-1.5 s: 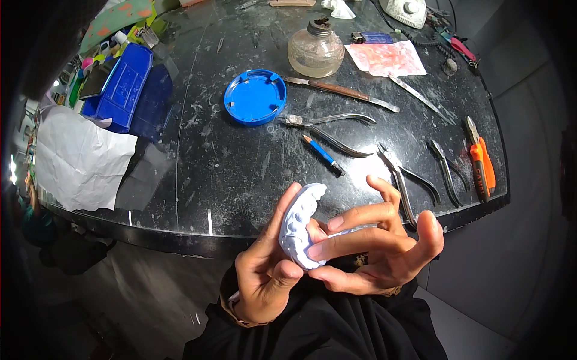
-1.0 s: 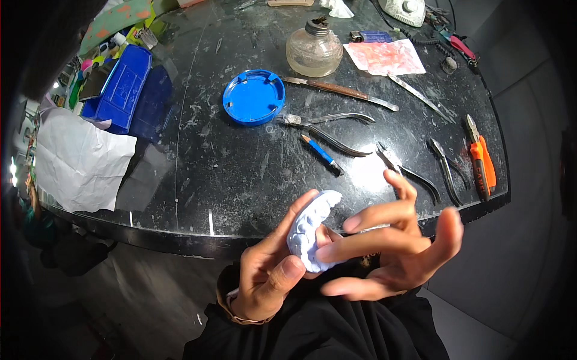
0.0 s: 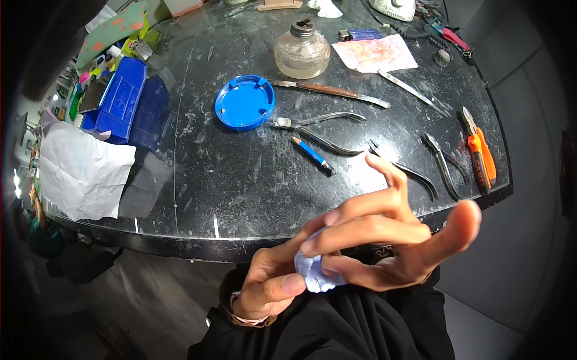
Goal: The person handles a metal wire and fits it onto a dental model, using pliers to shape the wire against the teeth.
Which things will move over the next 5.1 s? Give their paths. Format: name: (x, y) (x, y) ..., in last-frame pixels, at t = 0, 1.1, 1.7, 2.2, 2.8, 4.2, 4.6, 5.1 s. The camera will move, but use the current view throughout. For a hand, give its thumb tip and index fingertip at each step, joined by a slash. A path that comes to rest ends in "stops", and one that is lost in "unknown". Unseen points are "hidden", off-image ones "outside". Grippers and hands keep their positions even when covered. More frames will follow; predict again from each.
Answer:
light blue dental model: (314, 270) (287, 253) (292, 260) (290, 256) (299, 273) (316, 280) (320, 275) (309, 288)
left hand: (289, 291)/(314, 214) (285, 303)/(265, 204) (290, 304)/(263, 211) (291, 305)/(261, 215) (296, 316)/(276, 228) (286, 296)/(329, 223) (298, 297)/(306, 201) (299, 288)/(305, 202)
right hand: (321, 266)/(489, 186) (304, 288)/(319, 252) (311, 286)/(314, 273) (302, 278)/(333, 249) (306, 301)/(482, 259) (333, 281)/(406, 185) (330, 283)/(356, 200) (322, 289)/(309, 272)

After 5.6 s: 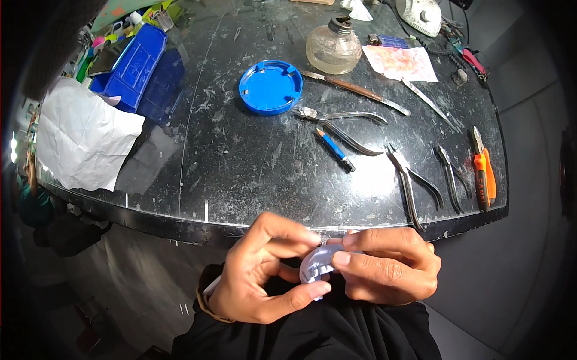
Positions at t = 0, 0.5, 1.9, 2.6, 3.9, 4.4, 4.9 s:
light blue dental model: (319, 265) (327, 269) (330, 256) (338, 272) (328, 285) (325, 272) (324, 268)
bent metal wire: (316, 270) (332, 277) (333, 262) (339, 281) (330, 297) (326, 283) (327, 278)
left hand: (322, 294)/(311, 227) (324, 297)/(311, 278) (315, 284)/(305, 266) (327, 292)/(315, 277) (295, 298)/(300, 244) (297, 289)/(292, 262) (296, 287)/(298, 265)
right hand: (337, 274)/(337, 256) (336, 284)/(343, 268) (347, 270)/(360, 239) (350, 279)/(353, 256) (308, 314)/(338, 302) (320, 310)/(332, 289) (327, 297)/(334, 280)

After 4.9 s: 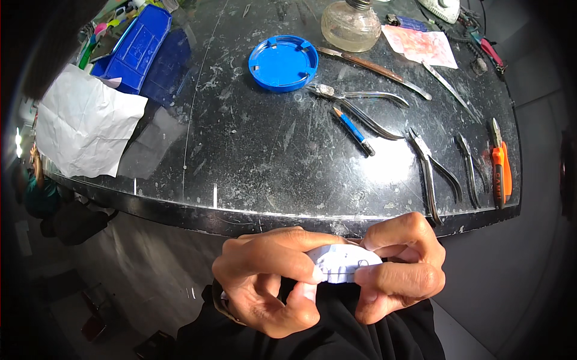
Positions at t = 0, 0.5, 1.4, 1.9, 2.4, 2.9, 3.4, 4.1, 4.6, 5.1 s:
light blue dental model: (343, 264) (343, 261) (342, 222) (337, 222) (315, 175) (318, 162) stops
bent metal wire: (343, 274) (342, 271) (347, 230) (344, 228) (329, 185) (343, 264) (342, 295) (333, 299) (335, 302) (339, 286)
small steel pliers: (469, 161) (469, 161) (469, 161) (469, 161) (469, 161) (469, 161) (472, 155) (379, 279) (378, 279) (405, 253)
left hand: (308, 281)/(313, 259) (316, 280)/(317, 259) (315, 252)/(312, 225) (328, 246)/(319, 227) (310, 192)/(301, 163) (339, 247)/(354, 236) (365, 279)/(355, 265) (358, 276)/(346, 271) (346, 272)/(349, 275) (356, 268)/(353, 264)
right hand: (341, 293)/(352, 276) (340, 283)/(352, 270) (338, 239)/(378, 215) (332, 229)/(364, 199) (345, 183)/(358, 164) (353, 253)/(361, 231) (475, 173)/(482, 169) (370, 285)/(382, 272) (368, 280)/(387, 272) (410, 255)/(417, 244)

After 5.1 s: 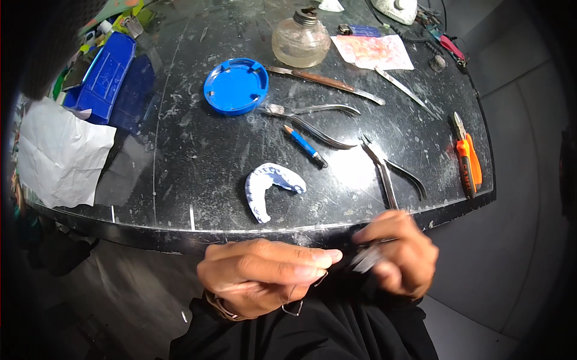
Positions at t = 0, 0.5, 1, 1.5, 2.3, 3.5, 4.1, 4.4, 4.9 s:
light blue dental model: (268, 180) (268, 180) (268, 180) (273, 216) (284, 242) (304, 236) (292, 218) (262, 224) (272, 264)
bent metal wire: (303, 293) (315, 276) (325, 225) (282, 203) hidden (291, 233) (276, 227) (248, 235) (253, 288)
small steel pliers: (370, 256) (432, 160) stops
left hand: (318, 276)/(313, 273) (316, 264)/(311, 250) (282, 219)/(241, 166) (301, 251)/(259, 169) (317, 283)/(265, 236) (316, 274)/(270, 252) (299, 258)/(265, 251) (276, 276)/(235, 261) (251, 294)/(241, 310)
right hand: (376, 257)/(383, 246) (405, 224)/(420, 200) (327, 232)/(338, 214) (304, 215)/(297, 195) (303, 240)/(361, 196) (285, 283)/(442, 305) (261, 248)/(414, 238) (252, 266)/(387, 267) (256, 300)/(373, 282)

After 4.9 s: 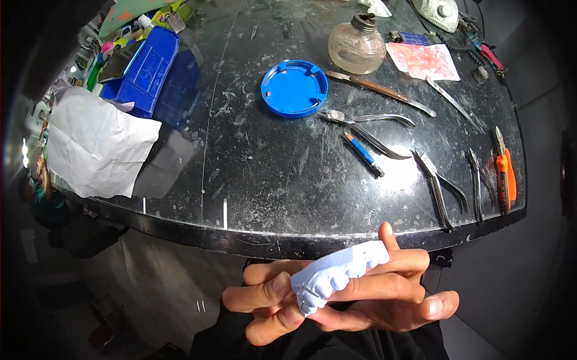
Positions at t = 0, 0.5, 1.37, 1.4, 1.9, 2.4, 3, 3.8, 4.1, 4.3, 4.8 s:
light blue dental model: (335, 272) (336, 277) (333, 262) (332, 259) (334, 261) (337, 251) (351, 263) (360, 254) (368, 255) (372, 257) (378, 264)
bent metal wire: (307, 292) (309, 298) (303, 283) (302, 280) (311, 275) (325, 253) (344, 264) (348, 256) (355, 267) (359, 269) (362, 278)
left hand: (306, 298)/(292, 313) (314, 308)/(303, 317) (322, 301)/(299, 308) (321, 299)/(298, 305) (339, 280)/(303, 293) (369, 283)/(308, 281) (382, 282)/(329, 280) (372, 285)/(339, 278) (360, 273)/(350, 289) (357, 270)/(352, 291) (367, 277)/(351, 297)
right hand: (302, 303)/(422, 290) (306, 301)/(457, 285) (297, 295)/(429, 303) (295, 292)/(428, 304) (311, 299)/(450, 294) (358, 270)/(506, 221) (359, 250)/(517, 182) (382, 255)/(469, 153) (381, 258)/(447, 150) (382, 258)/(451, 155) (382, 267)/(464, 178)

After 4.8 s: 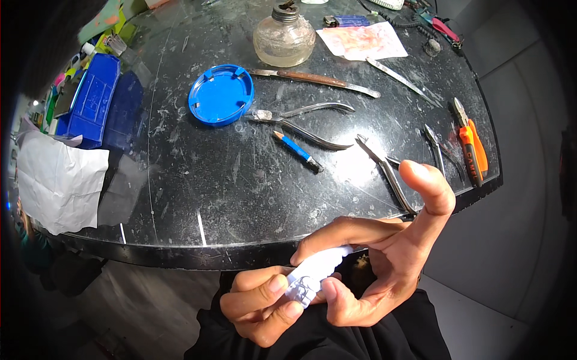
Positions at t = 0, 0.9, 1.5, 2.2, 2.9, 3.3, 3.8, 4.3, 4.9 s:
light blue dental model: (312, 274) (305, 279) (301, 291) (298, 294) (299, 288) (293, 280) (285, 274) (288, 278) (294, 271)
bent metal wire: (303, 288) hidden hidden hidden (299, 283) (291, 266) (290, 264) (289, 263) (291, 258)
left hand: (319, 281)/(301, 306) (327, 310)/(294, 295) (315, 323)/(295, 308) (316, 328)/(287, 306) (315, 333)/(277, 297) (300, 336)/(252, 276) (275, 340)/(249, 252) (308, 336)/(253, 283) (316, 331)/(259, 284)
right hand: (322, 274)/(406, 164) (332, 274)/(323, 270) (334, 292)/(312, 289) (331, 296)/(310, 286) (325, 291)/(313, 267) (316, 320)/(322, 265) (309, 318)/(306, 274) (291, 302)/(277, 290) (313, 303)/(322, 266)

